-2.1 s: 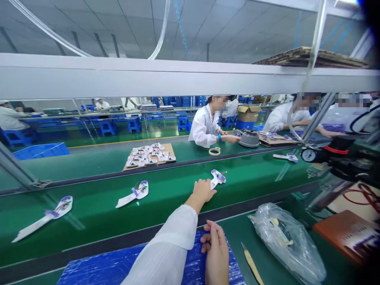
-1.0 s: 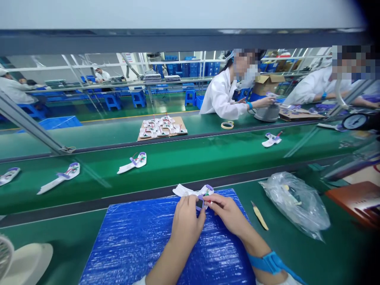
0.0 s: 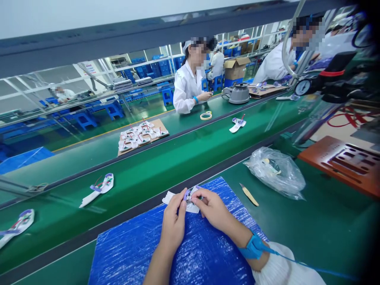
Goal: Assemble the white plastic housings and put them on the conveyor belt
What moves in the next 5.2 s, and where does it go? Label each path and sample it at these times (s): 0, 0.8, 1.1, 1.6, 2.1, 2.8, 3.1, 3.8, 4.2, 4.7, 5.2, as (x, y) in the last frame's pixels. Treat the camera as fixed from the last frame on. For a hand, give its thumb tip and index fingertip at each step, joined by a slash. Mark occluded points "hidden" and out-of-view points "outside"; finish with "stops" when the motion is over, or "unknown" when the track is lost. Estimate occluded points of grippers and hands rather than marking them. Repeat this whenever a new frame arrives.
white plastic housing with purple trim: (185, 199) (189, 197) (188, 196) (159, 152) (84, 184) stops
white plastic housing with purple trim: (237, 124) (237, 124) (237, 124) (237, 124) (219, 127) (185, 204) (177, 206) (191, 197) (192, 198) (207, 193) (204, 193)
left hand: (186, 201)/(188, 190) (189, 202)/(192, 189) (188, 200)/(190, 187) (160, 154)/(154, 149) (217, 144)/(213, 138) (181, 213)/(185, 200) (197, 201)/(195, 192) (194, 197)/(194, 197) (193, 194)/(189, 188) (196, 195)/(190, 187) (195, 195)/(192, 186)
right hand: (192, 197)/(191, 201) (194, 198)/(193, 204) (194, 196)/(192, 199) (213, 176)/(212, 183) (230, 172)/(222, 176) (218, 173)/(213, 176) (204, 186)/(201, 184) (200, 188)/(200, 192) (198, 194)/(194, 193) (199, 194)/(195, 197) (198, 193)/(197, 197)

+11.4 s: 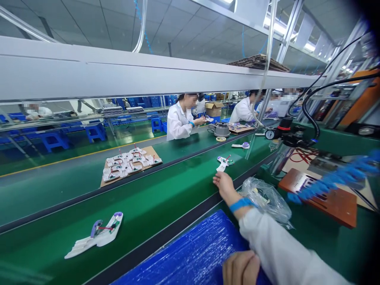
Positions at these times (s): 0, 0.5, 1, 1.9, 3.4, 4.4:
white plastic housing with purple trim: (223, 163) (211, 173) (196, 187) (193, 233) (193, 241) (194, 235)

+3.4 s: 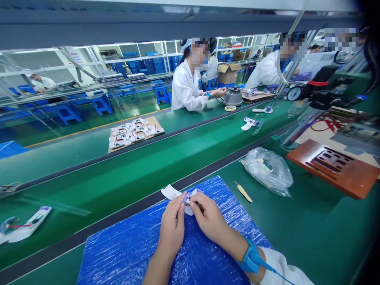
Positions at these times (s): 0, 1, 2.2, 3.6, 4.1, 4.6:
white plastic housing with purple trim: (183, 198) (183, 194) (105, 174) stops
white plastic housing with purple trim: (251, 123) (251, 123) (216, 131) (166, 210) (170, 210) (170, 209)
left hand: (184, 205)/(187, 192) (186, 207)/(187, 192) (176, 202)/(181, 192) (177, 202)/(176, 197) (178, 201)/(182, 194) (180, 204)/(185, 192)
right hand: (191, 202)/(190, 210) (191, 197)/(191, 204) (212, 134)/(214, 137) (187, 198)/(186, 201) (185, 202)/(184, 205) (186, 203)/(187, 209)

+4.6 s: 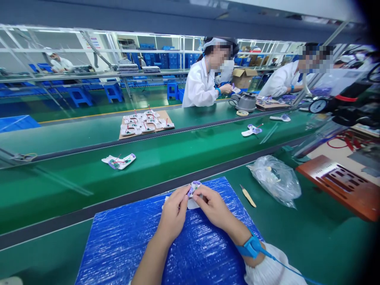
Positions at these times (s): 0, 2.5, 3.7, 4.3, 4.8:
white plastic housing with purple trim: (191, 196) (146, 148) stops
white plastic housing with purple trim: (251, 131) (217, 136) (188, 192) (194, 192) (200, 190)
right hand: (194, 196)/(194, 202) (217, 138)/(220, 137) (190, 197)/(187, 189) (192, 195)/(189, 199) (195, 195)/(194, 202)

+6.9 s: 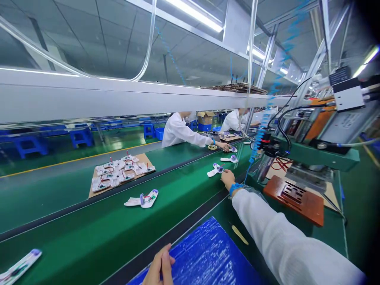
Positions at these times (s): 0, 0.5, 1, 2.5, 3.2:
white plastic housing with purple trim: (215, 169) (209, 168) (185, 216) (187, 248) (187, 249)

